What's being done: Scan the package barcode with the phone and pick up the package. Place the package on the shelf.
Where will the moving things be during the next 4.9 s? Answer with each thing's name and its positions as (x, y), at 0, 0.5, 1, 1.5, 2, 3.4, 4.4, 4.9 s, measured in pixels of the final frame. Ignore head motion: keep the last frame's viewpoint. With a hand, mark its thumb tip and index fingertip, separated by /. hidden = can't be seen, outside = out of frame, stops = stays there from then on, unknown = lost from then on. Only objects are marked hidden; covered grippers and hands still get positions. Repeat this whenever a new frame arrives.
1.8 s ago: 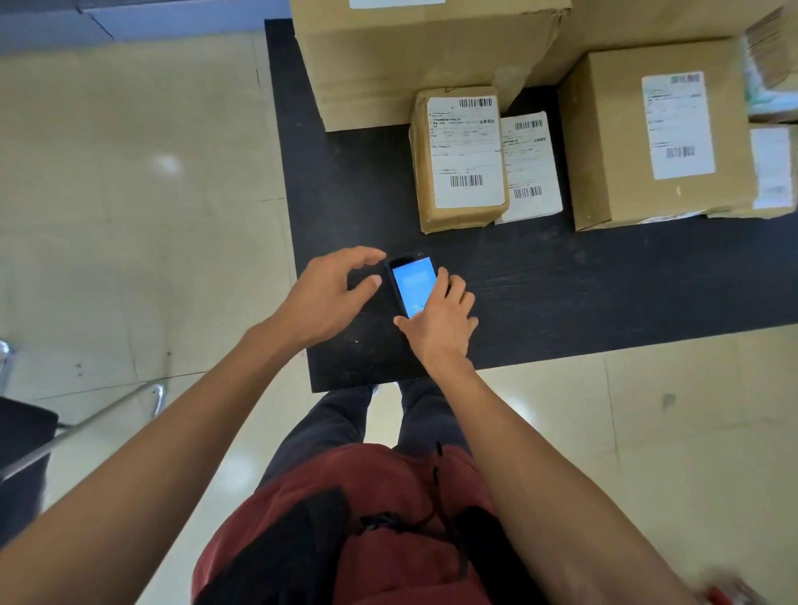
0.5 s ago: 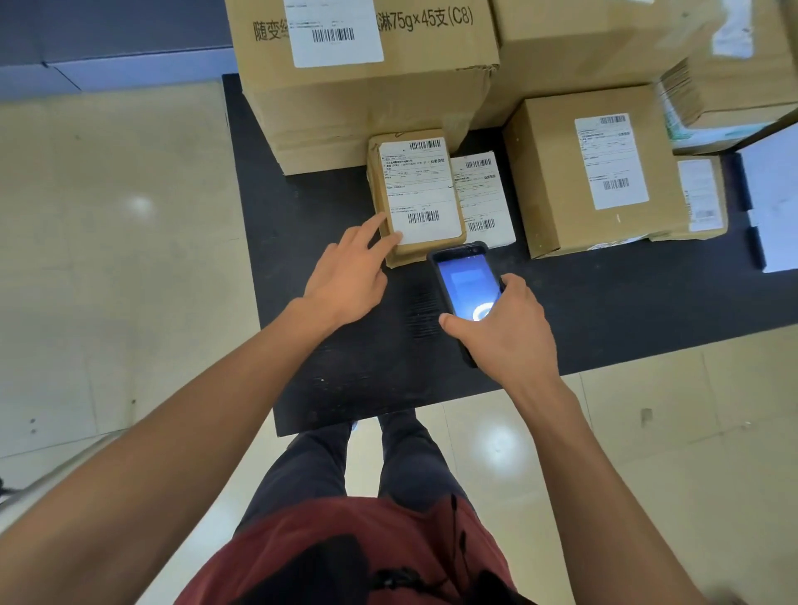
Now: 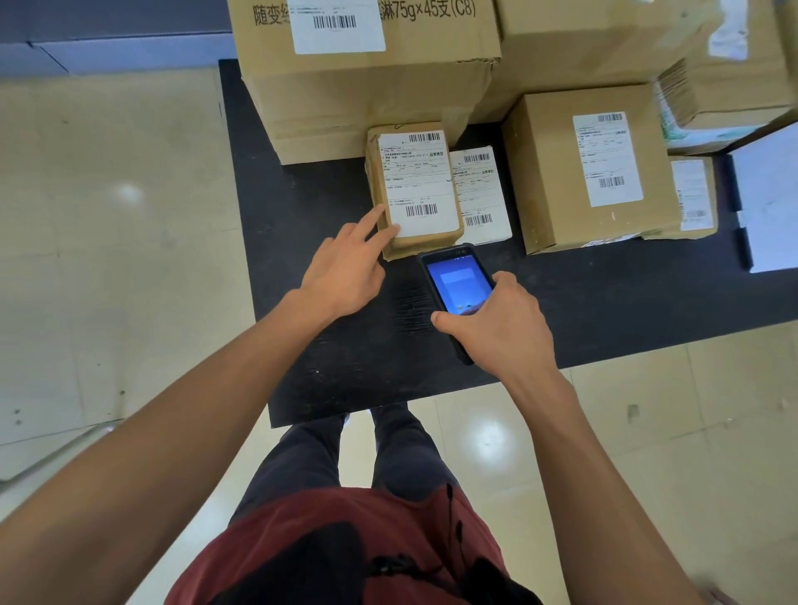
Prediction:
black smartphone scanner: (461, 294) (461, 301) (424, 325) (397, 325) (401, 334) (401, 334) (401, 334) hidden
small brown cardboard box with white label: (414, 188) (414, 188) (414, 188) (414, 188) (414, 188) (512, 182) outside outside
left hand: (376, 262)/(392, 222) (378, 263)/(392, 222) (360, 265)/(366, 220) (360, 277)/(360, 234) (381, 248)/(372, 203) (451, 255)/(458, 166) outside outside
right hand: (436, 313)/(488, 286) (436, 319)/(489, 287) (405, 353)/(456, 302) (380, 353)/(422, 310) (429, 271)/(464, 226) (483, 273)/(541, 206) outside outside

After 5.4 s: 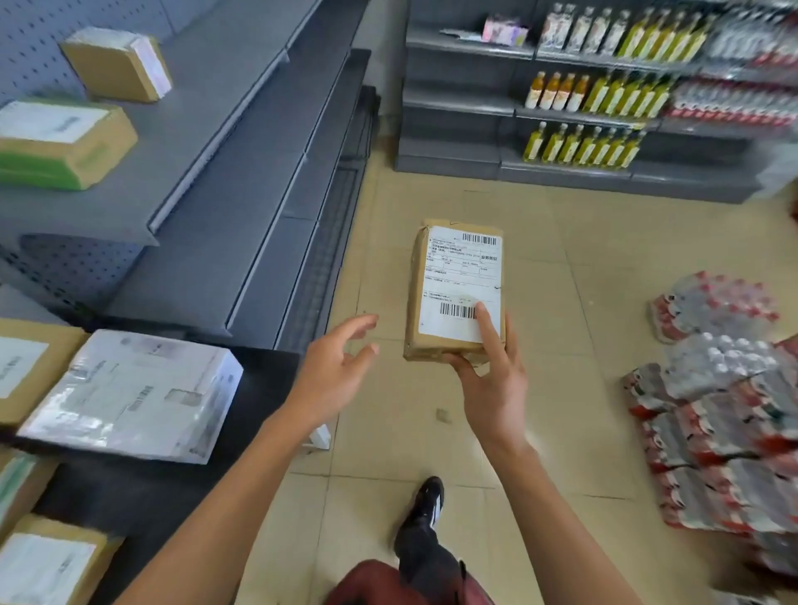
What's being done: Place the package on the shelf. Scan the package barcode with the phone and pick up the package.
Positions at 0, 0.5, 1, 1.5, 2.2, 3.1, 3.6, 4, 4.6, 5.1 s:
small brown cardboard box with white label: (458, 291) (463, 176) (409, 85) (389, 37) outside outside outside outside outside hidden
left hand: (375, 343)/(379, 315) (402, 234)/(402, 213) (363, 139)/(362, 122) (349, 89)/(349, 68) (294, 35)/(286, 20) (209, 18)/(195, 3) (200, 20)/(185, 10) (209, 25)/(192, 18) (229, 34)/(206, 26) (286, 123)/(257, 126)
right hand: (448, 355)/(480, 304) (462, 235)/(483, 185) (415, 140)/(426, 88) (395, 84)/(404, 43) (321, 29)/outside (230, 23)/outside (221, 27)/outside (224, 20)/outside outside (265, 106)/(235, 103)

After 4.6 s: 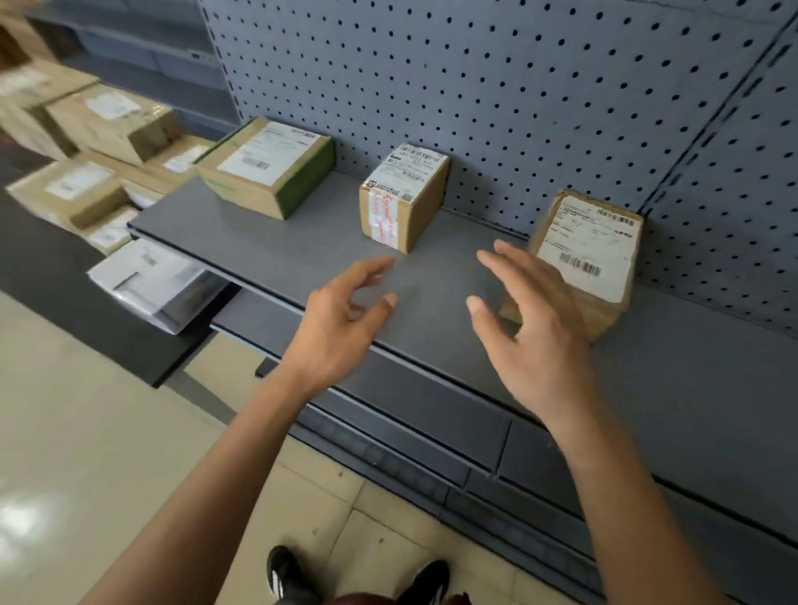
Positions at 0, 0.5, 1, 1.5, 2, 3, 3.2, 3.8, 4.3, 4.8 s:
left hand: (390, 295)/(394, 259) (29, 331)/(23, 288) outside outside outside outside outside outside outside outside
right hand: (478, 296)/(487, 255) (116, 315)/(116, 274) outside outside outside outside outside outside outside outside

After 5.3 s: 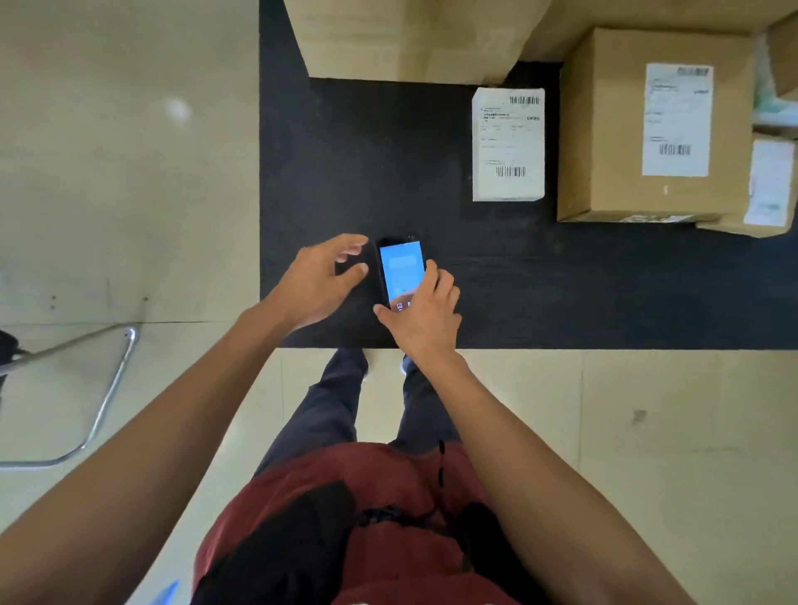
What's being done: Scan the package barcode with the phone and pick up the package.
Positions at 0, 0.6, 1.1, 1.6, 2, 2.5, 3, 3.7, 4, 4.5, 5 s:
black smartphone scanner: (403, 277) (419, 267) (517, 233) (548, 250) (543, 258) (537, 257) (535, 255) (474, 268) (468, 270) (463, 278) (463, 278)
left hand: (363, 263)/(365, 240) (368, 257)/(370, 233) (443, 223)/(450, 184) (470, 224)/(488, 192) (465, 229)/(487, 194) (468, 231)/(486, 189) (463, 230)/(479, 193) (420, 242)/(429, 203) (423, 245)/(431, 207) (468, 199)/(467, 165) (495, 169)/(505, 152)
right hand: (374, 307)/(430, 267) (401, 298)/(447, 256) (491, 262)/(553, 229) (528, 276)/(583, 245) (525, 284)/(575, 251) (520, 282)/(572, 248) (517, 280)/(563, 252) (446, 287)/(510, 263) (442, 288)/(501, 265) (520, 216)/(547, 184) (516, 186)/(547, 154)

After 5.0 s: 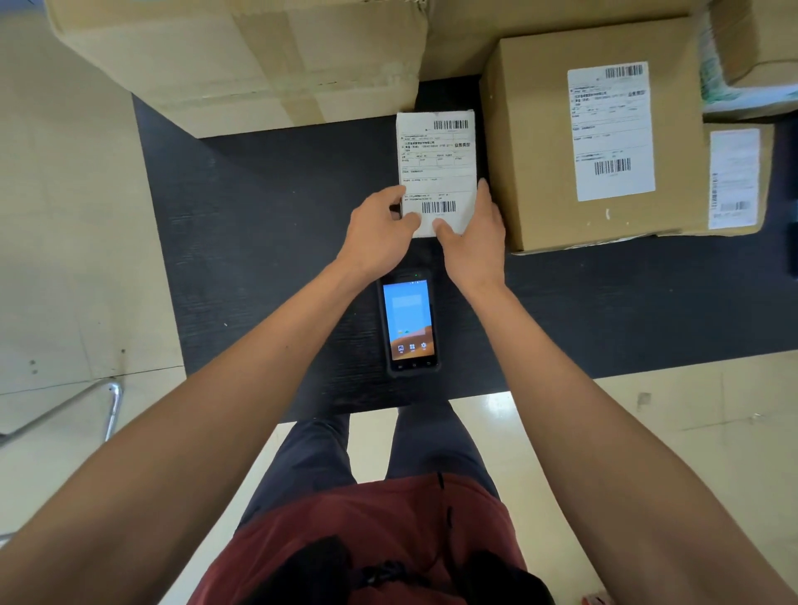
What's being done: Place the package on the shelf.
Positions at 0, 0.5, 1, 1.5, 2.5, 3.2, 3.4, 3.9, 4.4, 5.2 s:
flat white box with barcode label: (436, 172) (400, 147) (548, 228) outside outside outside outside outside outside outside
left hand: (411, 216)/(421, 192) (358, 213)/(384, 176) (385, 278)/(416, 243) outside outside outside outside outside outside outside
right hand: (443, 224)/(473, 183) (421, 213)/(451, 162) (527, 323)/(605, 285) outside outside outside outside outside outside outside

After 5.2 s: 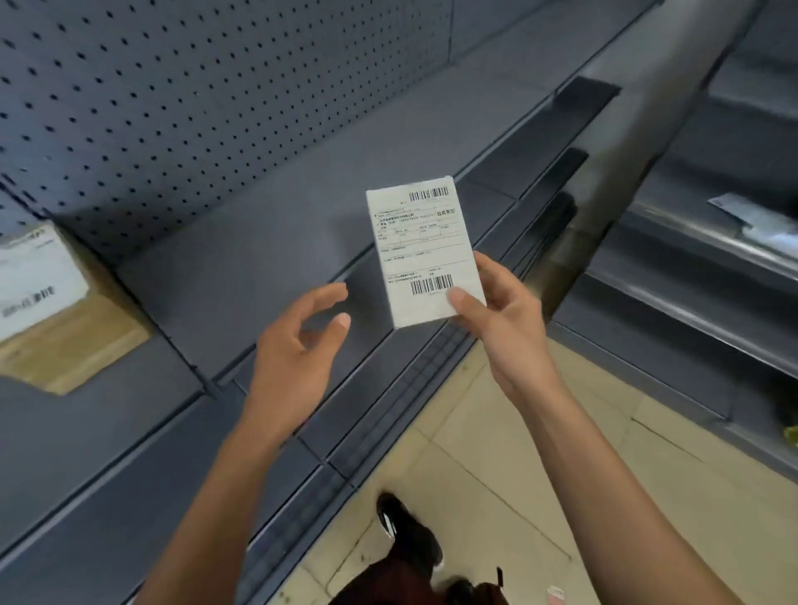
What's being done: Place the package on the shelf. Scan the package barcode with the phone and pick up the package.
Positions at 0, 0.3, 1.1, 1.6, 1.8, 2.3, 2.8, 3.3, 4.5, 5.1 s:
flat white box with barcode label: (425, 252) (338, 211) (200, 230) (200, 230) (201, 230) (205, 229) (205, 229) hidden hidden hidden
left hand: (340, 316)/(346, 287) (269, 260)/(266, 233) (180, 270)/(166, 246) (186, 264)/(170, 239) (190, 264)/(173, 237) (196, 259)/(164, 246) outside unknown
right hand: (453, 294)/(463, 255) (371, 242)/(369, 208) (220, 232)/(221, 205) (221, 249)/(222, 224) (227, 244)/(222, 217) (230, 225)/(207, 208) (58, 415)/outside outside unknown

